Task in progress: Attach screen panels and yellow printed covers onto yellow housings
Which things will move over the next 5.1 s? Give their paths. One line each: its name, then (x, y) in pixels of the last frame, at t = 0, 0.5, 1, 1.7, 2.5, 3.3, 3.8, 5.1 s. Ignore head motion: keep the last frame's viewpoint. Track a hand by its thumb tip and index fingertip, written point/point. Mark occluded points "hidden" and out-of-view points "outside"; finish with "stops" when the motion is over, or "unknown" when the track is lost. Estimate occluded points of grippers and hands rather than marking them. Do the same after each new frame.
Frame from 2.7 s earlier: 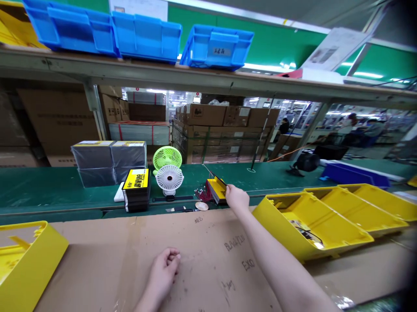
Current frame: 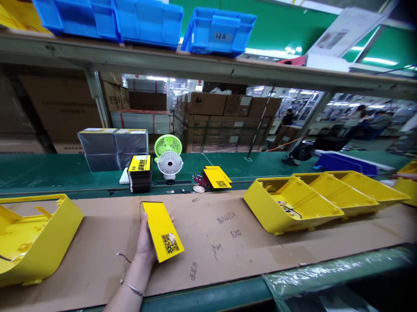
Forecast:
yellow QR-code screen panel with wire: (163, 230) (175, 241) (218, 226) (217, 197) (175, 195) (169, 207) (169, 211) (180, 210)
yellow plastic housing: (34, 236) (34, 236) (83, 238) (156, 240) (181, 249) (192, 248) (192, 247) (193, 255)
left hand: (148, 214)/(167, 211) (165, 229)/(168, 222) unknown

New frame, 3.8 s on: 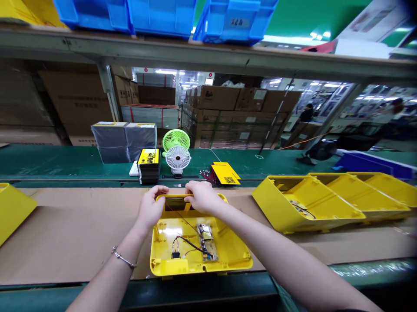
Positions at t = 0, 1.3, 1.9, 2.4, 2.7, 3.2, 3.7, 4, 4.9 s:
yellow QR-code screen panel with wire: (177, 203) (188, 202) (189, 205) (188, 205) (206, 201) stops
yellow plastic housing: (199, 237) (201, 245) (191, 220) (192, 215) (193, 214) (193, 215) (196, 227) stops
yellow printed cover with window: (149, 156) (149, 156) (149, 156) (149, 156) (151, 154) (146, 159) (180, 221) (179, 258) (188, 240)
white 3M backing sheet: hidden hidden hidden hidden hidden hidden (180, 221) (179, 258) (188, 240)
left hand: (164, 196)/(168, 190) (160, 199)/(164, 197) (165, 226)/(172, 197) (173, 185)/(169, 184) (161, 165)/(158, 158) (135, 165)/(140, 161) (162, 180)/(156, 161) (195, 218)/(190, 192) (176, 209)/(205, 213)
right hand: (186, 198)/(188, 195) (211, 195)/(211, 197) (214, 219)/(212, 207) (203, 192)/(202, 184) (205, 184)/(202, 184) (203, 188)/(201, 185) (212, 179)/(208, 178) (194, 208)/(188, 208) (204, 209)/(204, 198)

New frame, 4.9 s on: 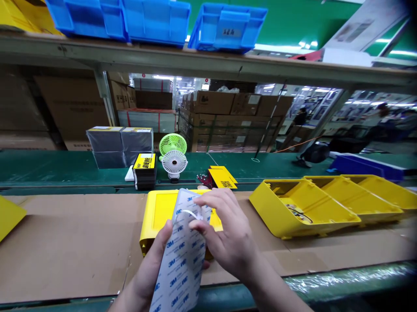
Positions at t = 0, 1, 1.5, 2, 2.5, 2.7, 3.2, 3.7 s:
yellow plastic housing: (171, 224) (171, 224) (171, 224) (171, 224) (171, 224) (171, 224) (171, 224) (190, 230)
yellow printed cover with window: (181, 251) (171, 235) (144, 215) (159, 230) (189, 211) stops
left hand: (169, 218)/(199, 221) (151, 210)/(194, 209) (115, 192)/(151, 174) (127, 198)/(166, 181) (178, 241)/(182, 194) (179, 235)/(180, 196) (185, 232)/(184, 196) (158, 224)/(159, 192)
right hand: (198, 218)/(197, 207) (219, 230)/(215, 236) unknown

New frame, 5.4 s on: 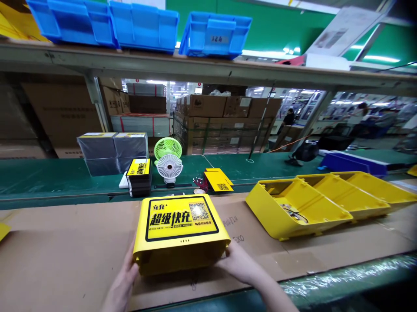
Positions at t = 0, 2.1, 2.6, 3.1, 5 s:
yellow plastic housing: (182, 240) (295, 204) stops
yellow QR-code screen panel with wire: (218, 181) (218, 181) (218, 181) (221, 176) (101, 233)
yellow plastic housing: (3, 231) hidden (83, 244) (182, 242) (180, 251)
right hand: (212, 254)/(207, 228) (287, 212)/(301, 198) (217, 203)/(216, 194) (224, 178)/(225, 165) unknown

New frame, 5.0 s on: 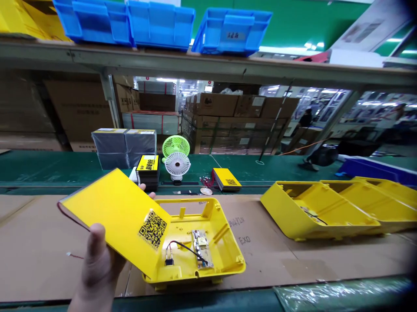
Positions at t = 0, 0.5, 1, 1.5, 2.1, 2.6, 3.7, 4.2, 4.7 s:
yellow QR-code screen panel with wire: (117, 221) (140, 216) (189, 194) (183, 195) (179, 207) (180, 211) (191, 212) (189, 204) (192, 211)
yellow plastic housing: (194, 241) (194, 241) (194, 241) (194, 241) (201, 247) (205, 251) (206, 255) (190, 223) (193, 228)
left hand: (93, 222)/(127, 194) (133, 220)/(147, 198) (161, 204)/(146, 186) (160, 198)/(163, 196) (166, 206)/(172, 200) (169, 205)/(173, 199) (164, 208)/(169, 208) (152, 227)/(168, 215) (177, 196)/(172, 184)

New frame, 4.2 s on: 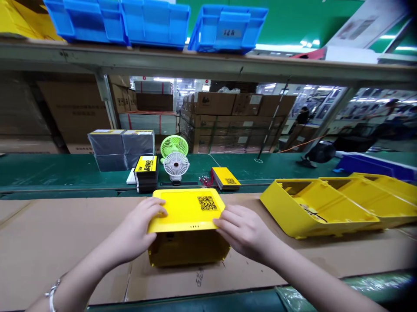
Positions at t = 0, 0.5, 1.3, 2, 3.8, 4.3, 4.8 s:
yellow QR-code screen panel with wire: (188, 207) (191, 213) (196, 212) stops
yellow plastic housing: (189, 225) (192, 230) (192, 229) (213, 233) stops
yellow printed cover with window: (146, 164) (146, 164) (146, 163) (167, 269) (182, 247) (145, 220) (165, 237)
white 3M backing sheet: hidden hidden hidden (166, 265) (191, 264) hidden hidden
left hand: (151, 230)/(167, 218) (176, 198)/(170, 185) (140, 170)/(143, 167) (186, 214)/(182, 184) (162, 219)/(202, 221) (116, 195)/(151, 179) (133, 203)/(171, 189)
right hand: (218, 228)/(218, 228) (205, 215)/(204, 189) (207, 194)/(202, 191) (210, 201)/(202, 198) (221, 241)/(215, 245) unknown

